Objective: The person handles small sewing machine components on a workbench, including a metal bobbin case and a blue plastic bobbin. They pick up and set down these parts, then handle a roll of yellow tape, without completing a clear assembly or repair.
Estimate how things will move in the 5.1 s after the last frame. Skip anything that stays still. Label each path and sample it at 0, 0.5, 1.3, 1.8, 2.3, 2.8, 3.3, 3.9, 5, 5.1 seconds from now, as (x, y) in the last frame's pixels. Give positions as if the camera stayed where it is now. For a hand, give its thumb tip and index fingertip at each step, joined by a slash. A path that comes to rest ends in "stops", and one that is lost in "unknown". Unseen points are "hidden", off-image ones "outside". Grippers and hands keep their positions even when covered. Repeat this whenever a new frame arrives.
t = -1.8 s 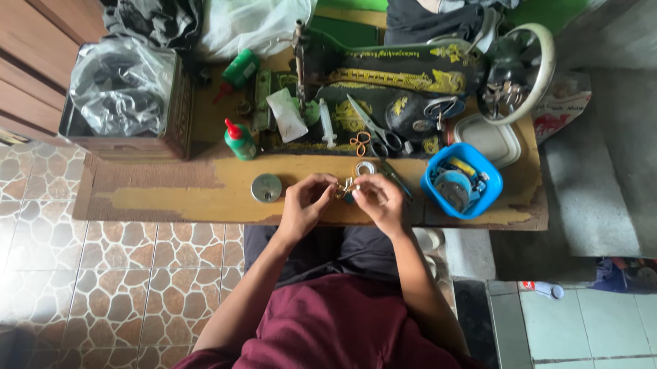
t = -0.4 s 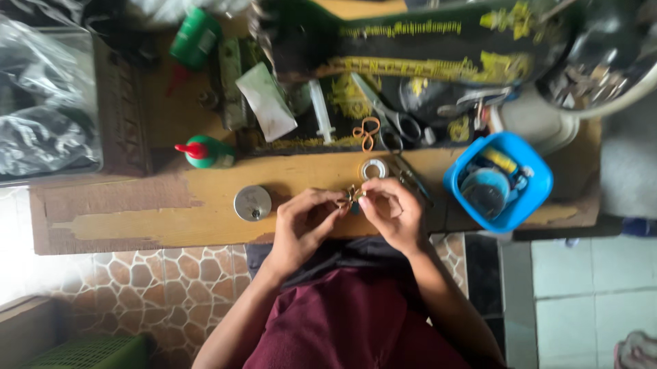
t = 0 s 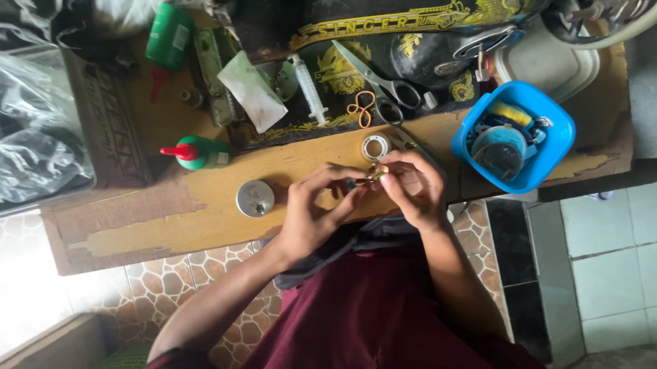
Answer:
left hand: (361, 195)/(362, 174) (370, 193)/(370, 176) (368, 188)/(366, 173) (365, 182)/(372, 168) (365, 184)/(367, 173) (365, 179)/(367, 168) (364, 179)/(366, 168) (368, 180)/(373, 167) (371, 187)/(370, 158) (372, 189)/(375, 159)
right hand: (387, 177)/(385, 161) (394, 178)/(391, 170) (394, 187)/(393, 183) (393, 184)/(390, 176) (389, 184)/(386, 176) (387, 183)/(384, 170) (389, 185)/(385, 173) (391, 190)/(395, 166) (392, 186)/(392, 179) (396, 183)/(395, 178)

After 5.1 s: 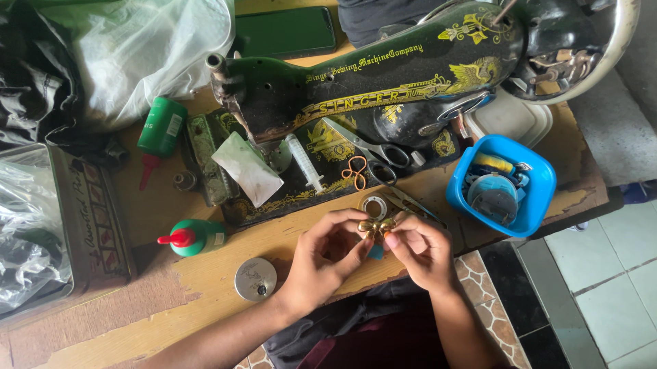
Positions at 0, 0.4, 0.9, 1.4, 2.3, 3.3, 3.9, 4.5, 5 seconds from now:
small gold bow-shaped metal piece: (377, 225) (376, 226) (375, 231) (378, 236) (384, 235) (384, 236) (385, 237) (384, 234) (380, 231)
left hand: (369, 247)/(368, 217) (368, 248)/(366, 221) (369, 253)/(363, 234) (376, 259)/(364, 245) (376, 259)/(370, 240) (370, 258)/(371, 238) (371, 259)/(373, 240) (370, 258)/(375, 232) (363, 246)/(369, 224)
right hand: (391, 238)/(389, 233) (393, 238)/(391, 234) (390, 244)/(393, 226) (387, 245)/(393, 225) (393, 242)/(394, 227) (395, 242)/(396, 227) (394, 241)/(392, 234) (392, 240)/(402, 217) (391, 241)/(401, 214)

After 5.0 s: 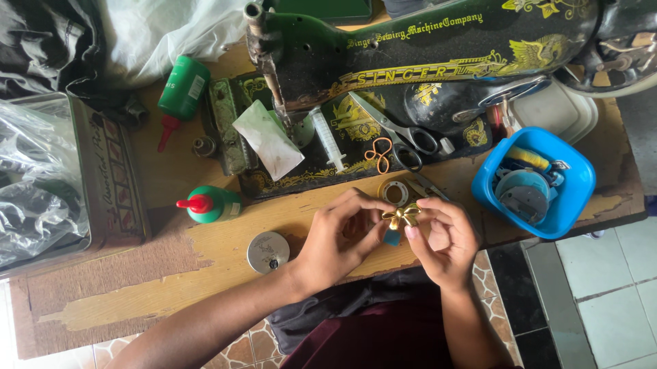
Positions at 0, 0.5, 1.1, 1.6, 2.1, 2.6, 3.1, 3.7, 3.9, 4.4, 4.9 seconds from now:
small gold bow-shaped metal piece: (401, 216) (401, 221) (399, 220) (399, 221) (400, 218) (398, 229) (394, 233) (381, 228) (387, 223) (388, 242) (382, 238)
left hand: (384, 230)/(392, 207) (382, 226)/(393, 205) (379, 225)/(390, 206) (380, 222)/(382, 213) (380, 225)/(381, 204) (393, 263)/(396, 248) (378, 252)/(376, 242) (375, 248)/(371, 240) (382, 257)/(379, 242) (380, 269)/(380, 260) (374, 253)/(370, 238)
right hand: (411, 227)/(425, 200) (418, 227)/(426, 209) (419, 225)/(416, 208) (413, 230)/(414, 220) (414, 229)/(416, 217) (407, 224)/(407, 221) (402, 237)/(408, 223) (391, 236)/(396, 221) (395, 225)/(400, 217) (397, 234)/(399, 228) (393, 228)/(398, 215)

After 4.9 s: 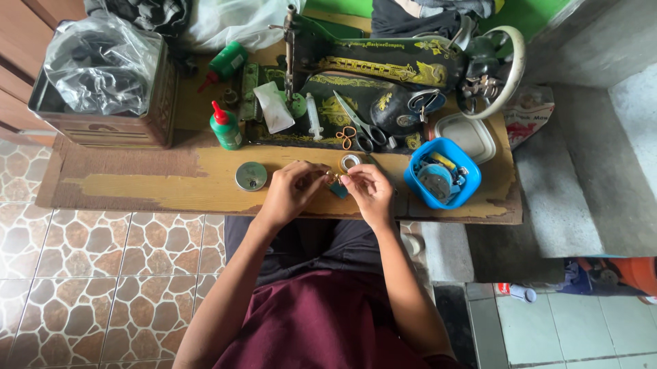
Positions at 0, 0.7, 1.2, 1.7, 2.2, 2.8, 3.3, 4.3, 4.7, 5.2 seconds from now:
left hand: (326, 180)/(325, 168) (328, 187)/(324, 167) (324, 181)/(320, 165) (330, 190)/(329, 180) (319, 176)/(319, 171) (318, 174)/(319, 170) (330, 193)/(322, 174) (319, 175)/(312, 164) (320, 176)/(317, 167) (321, 177)/(321, 170)
right hand: (344, 179)/(350, 172) (345, 182)/(349, 171) (337, 186)/(341, 168) (346, 181)/(346, 178) (341, 182)/(341, 172) (341, 184)/(344, 173) (346, 182)/(347, 176) (343, 181)/(344, 173) (346, 182)/(345, 173) (342, 185)/(340, 181)

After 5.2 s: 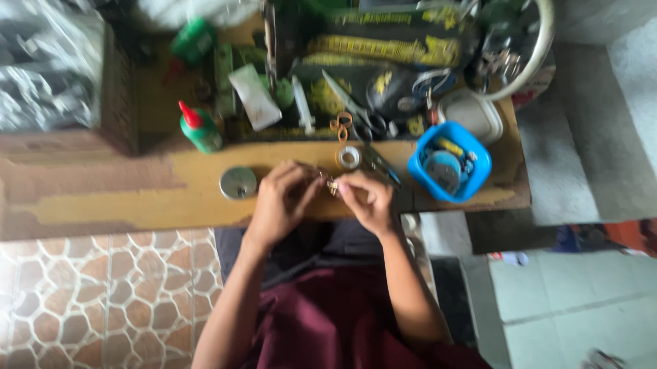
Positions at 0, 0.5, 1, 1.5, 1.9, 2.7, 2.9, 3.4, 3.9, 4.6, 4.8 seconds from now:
small gold bow-shaped metal piece: (330, 183) (340, 186) (387, 211) (465, 212) (492, 186) (466, 143) hidden hidden hidden hidden hidden
left hand: (319, 182)/(318, 175) (336, 189)/(338, 184) (376, 206)/(383, 202) (453, 218)/(466, 205) (464, 179)/(478, 144) (458, 179)/(458, 138) (457, 180)/(456, 134) (452, 180)/(446, 137) stops
right hand: (342, 185)/(339, 182) (354, 195)/(350, 189) (399, 227)/(394, 208) (474, 224)/(474, 212) (502, 201)/(512, 192) (473, 144)/(475, 138) (468, 140)/(466, 134) (465, 136)/(464, 129) (473, 141)/(464, 130) (465, 149)/(456, 137) (465, 141)/(464, 131)

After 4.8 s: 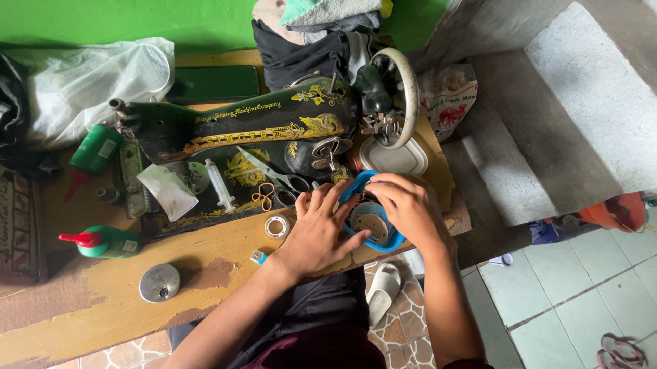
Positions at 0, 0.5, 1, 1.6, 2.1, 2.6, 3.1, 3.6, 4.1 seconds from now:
small blue plastic piece with clear cap: (259, 257) (259, 257) (259, 257) (259, 257) (259, 257) (259, 257) (255, 262) (243, 268) (252, 274)
left hand: (368, 237)/(355, 193) (368, 237)/(356, 192) (368, 236)/(356, 192) (367, 237)/(353, 198) (289, 237)/(281, 208) (248, 276)/(242, 253) (226, 289)/(214, 276) (228, 289)/(213, 267) (227, 296)/(220, 280)
right hand: (374, 193)/(370, 185) (369, 192)/(366, 185) (377, 197)/(369, 190) (381, 197)/(374, 187) (369, 224)/(360, 214) (284, 261)/(284, 253) (253, 274)/(253, 256) (244, 274)/(240, 258) (254, 281)/(251, 265)

